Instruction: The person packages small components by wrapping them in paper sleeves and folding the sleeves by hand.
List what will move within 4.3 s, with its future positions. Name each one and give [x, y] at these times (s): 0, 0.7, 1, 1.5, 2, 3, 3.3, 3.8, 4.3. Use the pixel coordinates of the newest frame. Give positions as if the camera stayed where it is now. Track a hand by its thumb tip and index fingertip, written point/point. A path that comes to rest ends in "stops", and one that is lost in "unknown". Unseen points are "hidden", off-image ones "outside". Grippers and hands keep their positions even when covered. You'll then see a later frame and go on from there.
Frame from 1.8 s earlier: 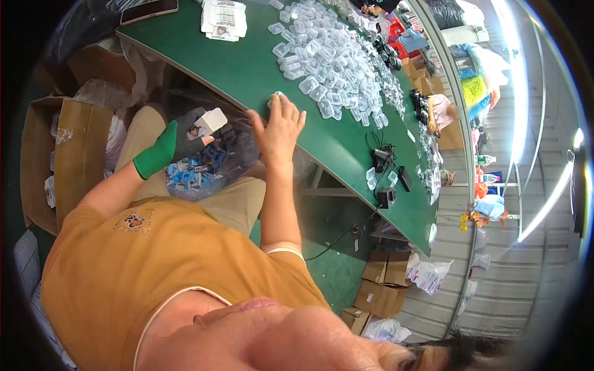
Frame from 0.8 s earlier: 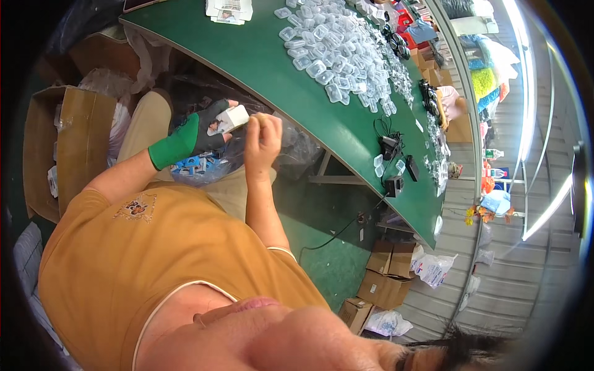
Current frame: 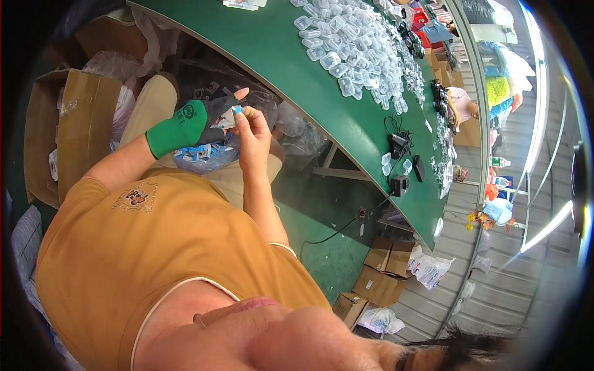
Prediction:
small printed paper box: [227, 118] [221, 114] [219, 110] [249, 91] [236, 102] [224, 115] [222, 112] [218, 114] hidden
left hand: [223, 130]/[244, 90] [220, 123]/[241, 83] [229, 129]/[239, 73] [228, 110]/[241, 55] [227, 124]/[242, 90] [221, 124]/[242, 81] [221, 121]/[236, 75] [221, 123]/[231, 72] [224, 37]/[236, 11]
right hand: [236, 114]/[236, 112] [228, 125]/[234, 111] [227, 123]/[233, 105] [248, 102]/[254, 97] [235, 111]/[246, 91] [231, 115]/[232, 107] [227, 121]/[229, 108] [231, 116]/[232, 101] [263, 115]/[260, 107]

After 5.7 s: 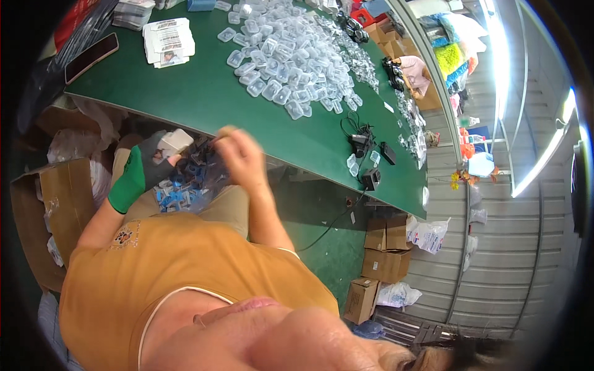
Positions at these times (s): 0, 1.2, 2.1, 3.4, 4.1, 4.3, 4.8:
small printed paper box: [173, 145] [202, 144] [208, 165] [190, 175] [187, 177] [200, 152] [192, 172]
small clear plastic case: hidden [243, 122] [225, 153] hidden hidden hidden hidden
bunch of clear plastic cases: [269, 70] [241, 87] stops
left hand: [179, 156]/[178, 136] [206, 162]/[203, 132] [208, 180]/[214, 146] [196, 184]/[201, 140] [193, 183]/[198, 136] [188, 178]/[178, 133] [183, 192]/[189, 160]
right hand: [233, 138]/[234, 131] [241, 137]/[246, 120] [217, 153]/[226, 150] [200, 168]/[198, 168] [192, 167]/[191, 158] [205, 158]/[207, 154] [194, 181]/[196, 164]

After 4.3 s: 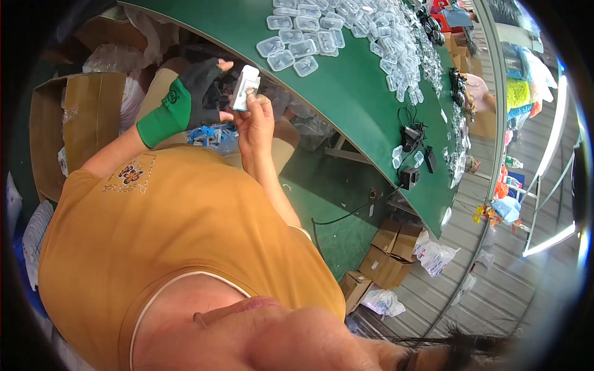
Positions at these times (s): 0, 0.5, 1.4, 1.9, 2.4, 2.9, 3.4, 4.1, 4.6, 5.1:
small printed paper box: [245, 89] [231, 106] [217, 109] [214, 116] hidden hidden hidden hidden hidden hidden
small printed paper box: hidden hidden hidden hidden hidden hidden hidden [233, 92] [224, 83] [235, 95]
small clear plastic case: [281, 60] [281, 60] [281, 60] [281, 60] [281, 60] [281, 60] [281, 60] [281, 60] [276, 60] [251, 89]
left hand: [225, 112]/[228, 62] [215, 125]/[231, 93] [220, 118]/[234, 72] [211, 128]/[227, 86] [214, 91]/[225, 57] outside [229, 25]/outside [217, 99]/[231, 72] [225, 103]/[227, 73] [233, 109]/[245, 78]
right hand: [249, 96]/[252, 94] [230, 117]/[237, 99] [226, 102]/[227, 99] [220, 120]/[220, 106] [261, 110]/[257, 103] [240, 107]/[238, 100] [242, 107]/[240, 102] [239, 94]/[234, 90] [265, 75]/[277, 59] [250, 96]/[251, 91]

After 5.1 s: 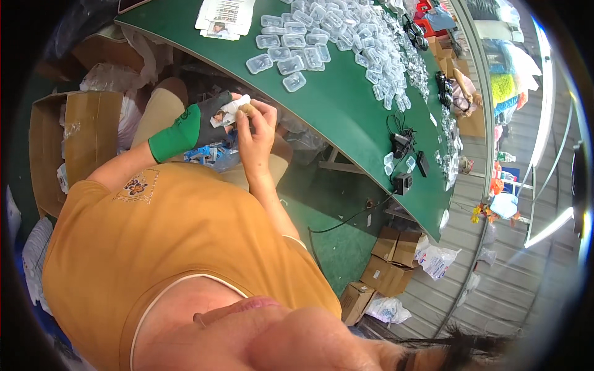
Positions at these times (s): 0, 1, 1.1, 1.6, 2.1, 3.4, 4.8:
small printed paper box: [228, 111] [226, 122] [219, 124] [217, 120] [243, 101] [217, 119] hidden
left hand: [227, 126]/[237, 95] [221, 137]/[235, 103] [220, 136]/[235, 94] [221, 131]/[232, 83] [220, 122]/[222, 71] [218, 126]/[228, 81] [204, 101]/[220, 85]
right hand: [243, 112]/[244, 108] [249, 112]/[237, 107] [232, 116]/[228, 114] [230, 129]/[230, 120] [242, 112]/[246, 105] [231, 117]/[231, 110] [239, 101]/[231, 96]

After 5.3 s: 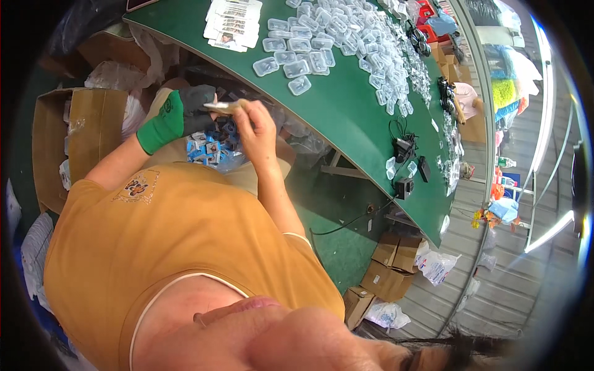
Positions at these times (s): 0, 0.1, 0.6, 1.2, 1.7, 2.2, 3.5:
small printed paper box: [223, 108] [217, 95] [217, 94] [228, 100] [221, 114] [223, 112] [243, 102]
left hand: [214, 115]/[220, 92] [213, 110]/[213, 86] [211, 111]/[214, 83] [222, 116]/[230, 85] [216, 128]/[229, 96] [224, 127]/[232, 79] [227, 122]/[236, 75]
right hand: [240, 109]/[244, 99] [246, 94]/[259, 80] [263, 83]/[267, 69] [239, 114]/[241, 104] [244, 105]/[235, 103] [237, 114]/[234, 105] [252, 109]/[263, 95]

